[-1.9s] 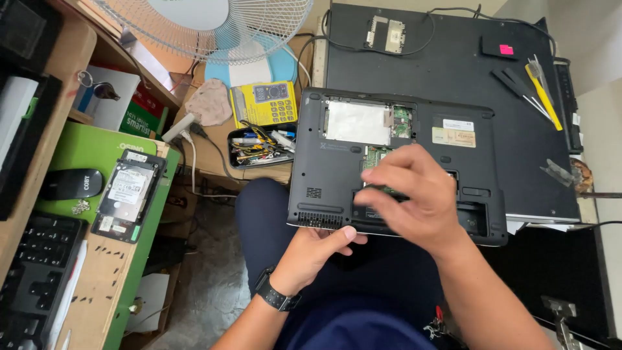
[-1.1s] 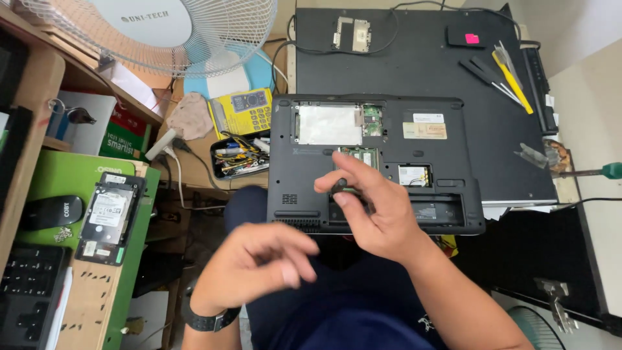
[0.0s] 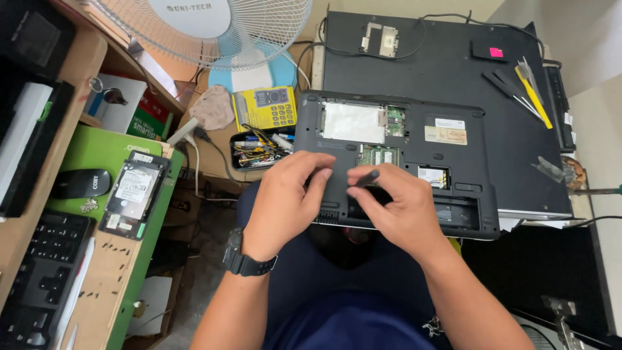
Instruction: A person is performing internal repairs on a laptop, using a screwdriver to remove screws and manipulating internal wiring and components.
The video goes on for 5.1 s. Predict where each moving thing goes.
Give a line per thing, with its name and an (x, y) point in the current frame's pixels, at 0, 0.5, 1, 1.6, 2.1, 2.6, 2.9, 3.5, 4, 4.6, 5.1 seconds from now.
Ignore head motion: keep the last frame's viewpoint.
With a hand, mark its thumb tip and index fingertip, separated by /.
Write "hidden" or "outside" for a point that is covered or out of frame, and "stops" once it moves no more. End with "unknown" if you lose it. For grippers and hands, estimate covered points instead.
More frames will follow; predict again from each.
black precision screwdriver: (365, 181) (383, 169) (418, 142) (372, 183) (367, 183) (365, 186) (368, 184) (377, 173) (403, 154) (374, 179) (363, 178)
left hand: (325, 167)/(335, 160) (327, 169)/(338, 166) (337, 170)/(350, 165) (323, 165)/(337, 158) (357, 189)/(366, 162) (395, 204)/(363, 173) (356, 172)/(350, 147) (349, 160)/(345, 149) (334, 159)/(353, 157) stops
right hand: (355, 186)/(348, 180) (365, 182)/(368, 156) (395, 158)/(409, 137) (363, 187)/(358, 176) (361, 188)/(351, 171) (357, 190)/(353, 191) (344, 193)/(352, 185) (364, 185)/(361, 167) (379, 173)/(388, 148) (362, 188)/(355, 167) (355, 190)/(349, 176)

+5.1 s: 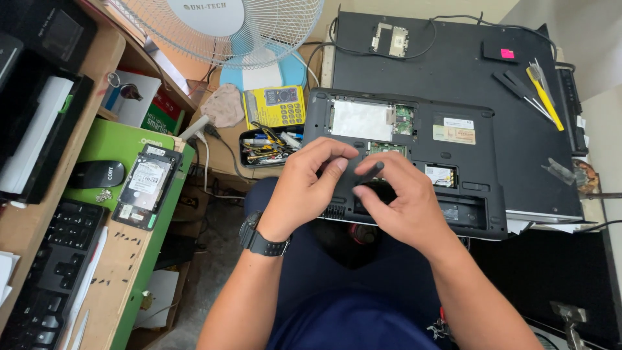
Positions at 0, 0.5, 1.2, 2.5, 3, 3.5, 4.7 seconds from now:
black precision screwdriver: (369, 174) (393, 165) (463, 181) (451, 181) (436, 181) stops
left hand: (340, 158)/(357, 156) (340, 157)/(357, 157) (353, 163)/(367, 162) (423, 190)/(430, 190) (425, 189)/(424, 193) (428, 198)/(437, 189) (394, 189)/(397, 153)
right hand: (361, 186)/(356, 171) (378, 181)/(378, 158) (440, 195)/(507, 144) (429, 177)/(447, 157) (437, 181)/(436, 174) (450, 183)/(445, 171) (430, 192)/(425, 178)

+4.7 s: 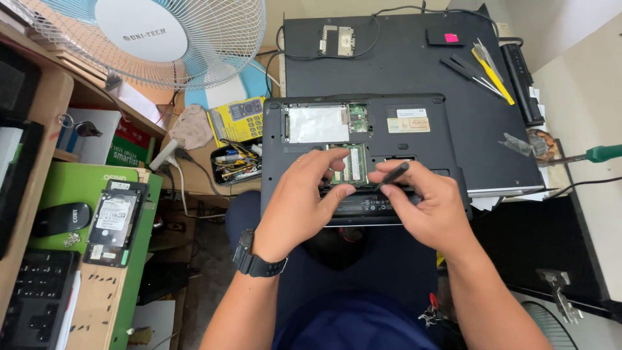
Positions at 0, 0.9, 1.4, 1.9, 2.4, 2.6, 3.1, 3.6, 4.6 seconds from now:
black precision screwdriver: (392, 176) (420, 163) (431, 145) (459, 146) (453, 146) (451, 148) (453, 146) (467, 155) (443, 183)
left hand: (350, 188)/(347, 152) (348, 187)/(348, 161) (379, 188)/(380, 173) (329, 124)/(329, 152) (354, 76)/(353, 76) (353, 73)/(346, 73) (348, 74)/(342, 75) (379, 111)/(379, 107) (417, 183)/(423, 180)
right hand: (385, 186)/(376, 173) (400, 176)/(408, 150) (407, 160)/(424, 132) (431, 159)/(452, 133) (430, 158)/(448, 133) (430, 159)/(447, 133) (431, 159)/(447, 135) (443, 168)/(502, 118) (436, 189)/(447, 162)

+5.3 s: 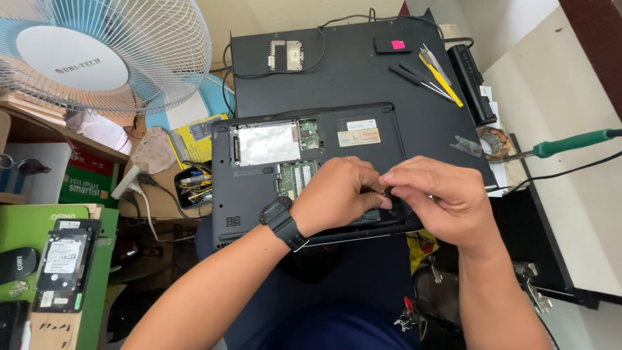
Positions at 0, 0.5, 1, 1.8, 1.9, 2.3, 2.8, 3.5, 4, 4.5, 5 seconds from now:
black precision screwdriver: (389, 191) (394, 188) (393, 184) (389, 188) (389, 193) (414, 174) (428, 161) (423, 156) (424, 157) (425, 162) (425, 163)
left hand: (383, 201)/(384, 196) (387, 199)/(392, 193) (386, 202)/(377, 193) (355, 202)/(357, 180) (357, 202)/(359, 181) (360, 197)/(362, 185) (370, 191)/(372, 182) (305, 82)/(315, 72) (320, 76)/(330, 82) (313, 86)/(320, 94) (317, 73)/(319, 82)
right hand: (394, 188)/(388, 181) (401, 182)/(400, 169) (374, 193)/(381, 175) (376, 196)/(374, 183) (376, 195)/(375, 187) (395, 184)/(400, 157) (401, 173)/(414, 144) (399, 169)/(414, 144) (398, 168)/(409, 149) (399, 173)/(410, 153) (401, 173)/(410, 154)

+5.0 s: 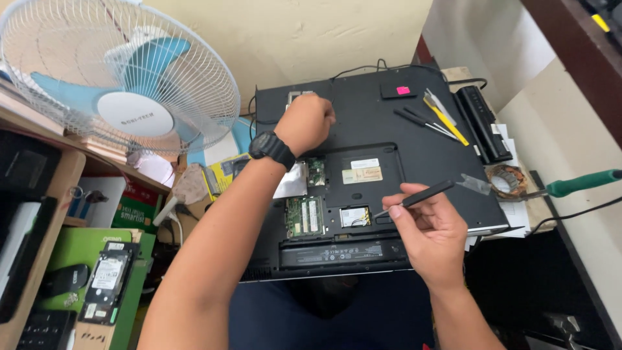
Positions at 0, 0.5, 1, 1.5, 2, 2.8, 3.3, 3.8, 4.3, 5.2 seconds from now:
black precision screwdriver: (416, 198) (404, 204) (296, 230) (275, 239) (276, 244) (273, 240) (272, 249) (268, 243) (268, 246) (349, 199)
left hand: (326, 117)/(328, 124) (297, 204)/(303, 202) (256, 239)/(262, 226) stops
right hand: (393, 207)/(401, 190) (382, 213)/(393, 189) (292, 241)/(301, 200) (277, 245)/(271, 221) (276, 248)/(263, 215) (268, 248)/(258, 237) (260, 252)/(255, 248) (259, 251)/(257, 244) (260, 253)/(254, 247) (338, 213)/(336, 196)

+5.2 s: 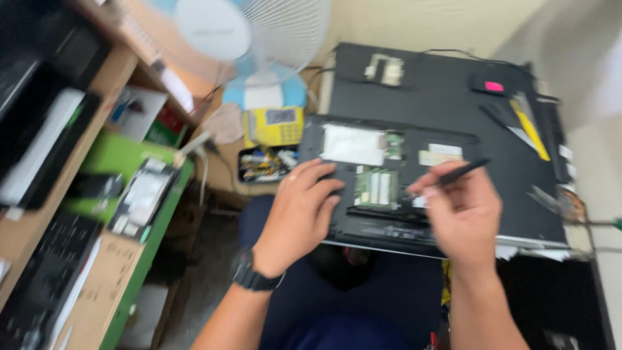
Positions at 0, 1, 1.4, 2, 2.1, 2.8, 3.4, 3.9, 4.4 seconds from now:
black laptop: (391, 185) (391, 185) (391, 185) (391, 185) (391, 185) (391, 185) (395, 186) (400, 191) (407, 191)
black precision screwdriver: (449, 178) (540, 99) (534, 98) (563, 88) (550, 110) (436, 198) (440, 140) (444, 155) (456, 162)
metal tweezers: (529, 115) (522, 102) (514, 104) (542, 91) (520, 115) (352, 195) (309, 204) (316, 199) (321, 182)
left hand: (336, 196)/(342, 186) (365, 207)/(369, 193) (362, 207)/(367, 192) (369, 206)/(372, 191) (382, 201)/(385, 191) (353, 201)/(361, 200) (312, 208)/(315, 205) (318, 204)/(321, 202) (325, 186)/(326, 183)
right hand: (428, 189)/(435, 171) (533, 105)/(535, 120) (526, 107)/(529, 115) (555, 97)/(562, 116) (537, 110)/(532, 124) (412, 192)/(404, 190) (453, 145)/(423, 129) (454, 161)/(429, 140) (467, 168)/(444, 144)

